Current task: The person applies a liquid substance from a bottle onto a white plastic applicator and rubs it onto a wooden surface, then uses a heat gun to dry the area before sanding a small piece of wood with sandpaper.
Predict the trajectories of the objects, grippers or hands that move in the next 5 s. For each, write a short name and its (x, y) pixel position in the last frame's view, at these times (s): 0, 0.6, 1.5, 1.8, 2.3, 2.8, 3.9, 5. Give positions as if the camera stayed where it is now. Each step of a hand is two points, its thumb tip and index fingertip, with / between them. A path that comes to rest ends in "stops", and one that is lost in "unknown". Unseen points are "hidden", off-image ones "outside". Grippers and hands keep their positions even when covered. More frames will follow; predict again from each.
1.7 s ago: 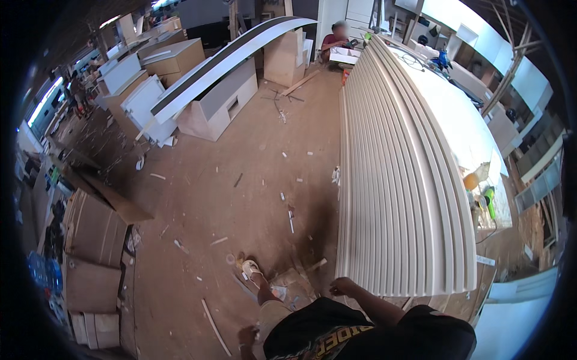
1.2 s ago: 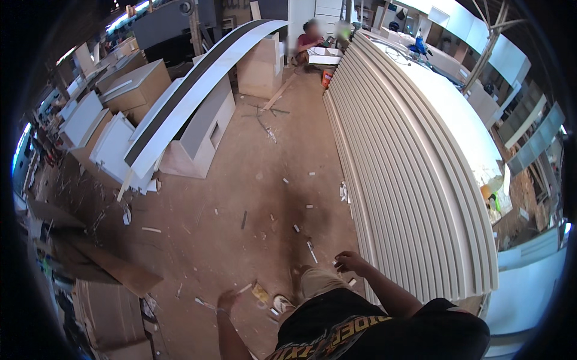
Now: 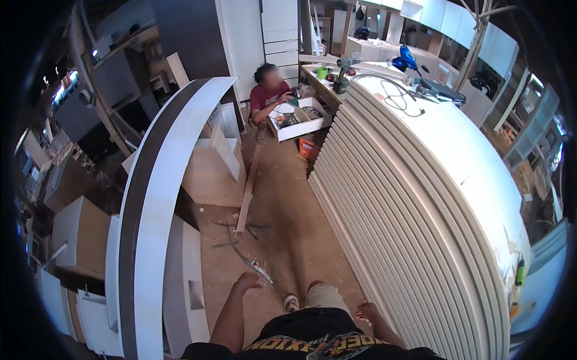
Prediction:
black 20V battery pack: hidden (299, 86) (299, 86) (299, 86) (301, 85) (301, 78) (286, 48) (276, 35)
left hand: (259, 274)/(259, 275) (262, 193)/(265, 189) (267, 115)/(269, 119) (259, 118)/(260, 123) (260, 120)/(260, 126) (275, 99)/(276, 103) (283, 47)/(285, 52) (273, 36)/(272, 39)
right hand: (357, 307)/(355, 308) (330, 174)/(331, 178) (301, 92)/(306, 95) (297, 95)/(304, 100) (300, 89)/(303, 96) (305, 81)/(300, 87) (294, 54)/(286, 60) (284, 37)/(282, 43)

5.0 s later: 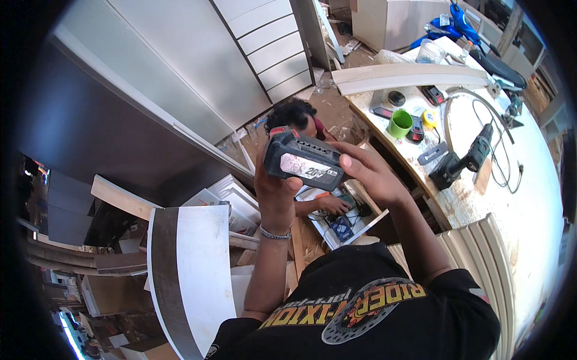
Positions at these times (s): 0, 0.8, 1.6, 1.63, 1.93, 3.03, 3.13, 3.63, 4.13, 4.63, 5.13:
black 20V battery pack: (305, 161) (460, 215) (509, 315) (508, 318) (505, 326) (399, 216) (403, 197) (427, 145) (429, 145) (429, 148) (425, 147)
left hand: (296, 181)/(280, 139) (449, 248)/(444, 174) (488, 316)/(494, 331) (487, 319)/(493, 332) (483, 326)/(487, 339) (391, 210)/(396, 208) (387, 204)/(388, 201) (312, 246)/(314, 249) (316, 239)/(316, 242) (332, 235)/(332, 238) (348, 263)/(352, 264)
right hand: (341, 157)/(325, 148) (447, 232)/(450, 173) (524, 294)/(526, 266) (523, 298)/(526, 269) (521, 309)/(525, 280) (401, 218)/(411, 207) (403, 201)/(415, 194) (418, 146)/(440, 152) (422, 157)/(441, 147) (424, 168)/(434, 157) (387, 321)/(386, 322)

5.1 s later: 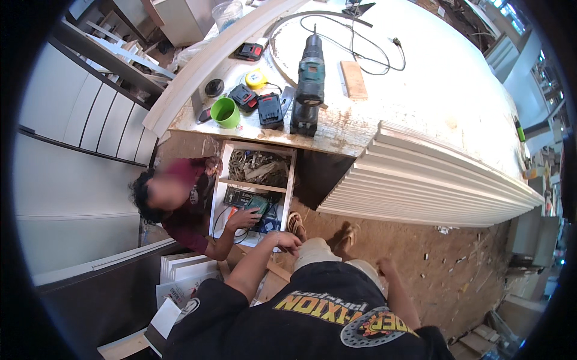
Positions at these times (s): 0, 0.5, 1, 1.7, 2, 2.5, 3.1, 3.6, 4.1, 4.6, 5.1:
left hand: (297, 250)/(302, 247) (384, 248)/(386, 239) (364, 271)/(359, 268) (488, 256)/(484, 257) (484, 256)/(482, 256) (491, 243)/(489, 243) (520, 249)/(518, 252) (512, 281)/(510, 281) (500, 300)/(500, 298) (477, 358)/(476, 359) unknown
right hand: (378, 264)/(378, 264) (399, 278)/(397, 278) (432, 293)/(435, 288) (429, 321)/(429, 321) (444, 308)/(442, 308) (509, 277)/(507, 279) (488, 299)/(488, 298) (492, 300)/(490, 301) (484, 310)/(484, 309) (477, 332)/(476, 331) outside

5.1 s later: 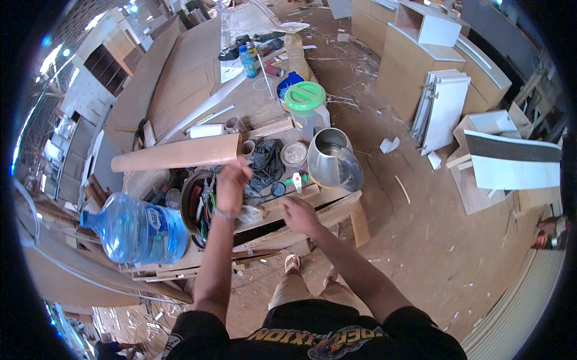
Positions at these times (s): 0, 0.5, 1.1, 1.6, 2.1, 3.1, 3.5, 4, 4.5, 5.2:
maroon sandpaper with pale blue backing: (273, 70) (273, 70) hidden hidden (128, 143) outside outside outside outside outside
left hand: (236, 162)/(244, 159) (260, 83)/(259, 75) (282, 74)/(279, 66) unknown
right hand: (284, 208)/(284, 204) (276, 206)/(280, 200) (270, 205)/(277, 200) (270, 201)/(276, 196) (268, 238)/(273, 227) outside outside outside outside outside

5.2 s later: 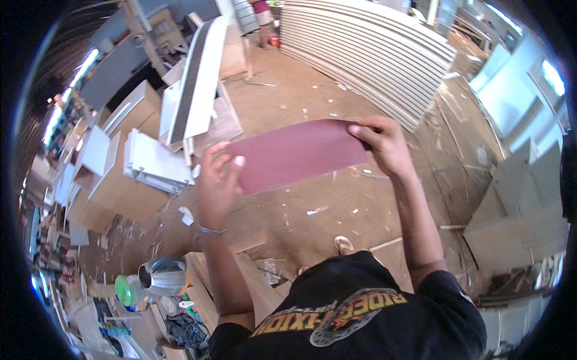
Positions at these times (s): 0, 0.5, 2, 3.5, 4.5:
maroon sandpaper with pale blue backing: (298, 155) (316, 183) (333, 226) (270, 180) (406, 147)
left hand: (241, 156)/(221, 139) (303, 179)/(299, 172) (292, 223)/(295, 223) (212, 209)/(232, 192) (444, 126)/(444, 123)
right hand: (355, 129)/(350, 124) (335, 156)/(331, 140) (307, 229)/(302, 229) (255, 206)/(245, 193) (470, 170)/(468, 160)

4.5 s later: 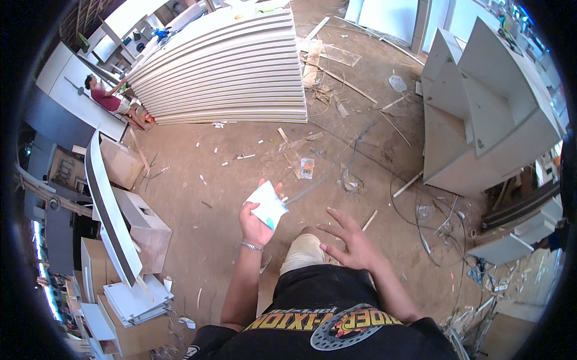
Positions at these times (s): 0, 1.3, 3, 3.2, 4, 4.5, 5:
maroon sandpaper with pale blue backing: (267, 205) (319, 30) (271, 4) stops
clear plastic bottle of amber glue: hidden outside (241, 19) (243, 21) outside outside outside
white glue-stained plastic applicator: hidden outside (232, 18) (231, 20) outside outside outside
left hand: (256, 204)/(266, 180) (320, 0)/(321, 2) (245, 17)/(237, 21) (242, 18)/(237, 23) outside outside outside
right hand: (322, 248)/(318, 227) (347, 0)/outside (288, 1)/outside outside outside outside outside

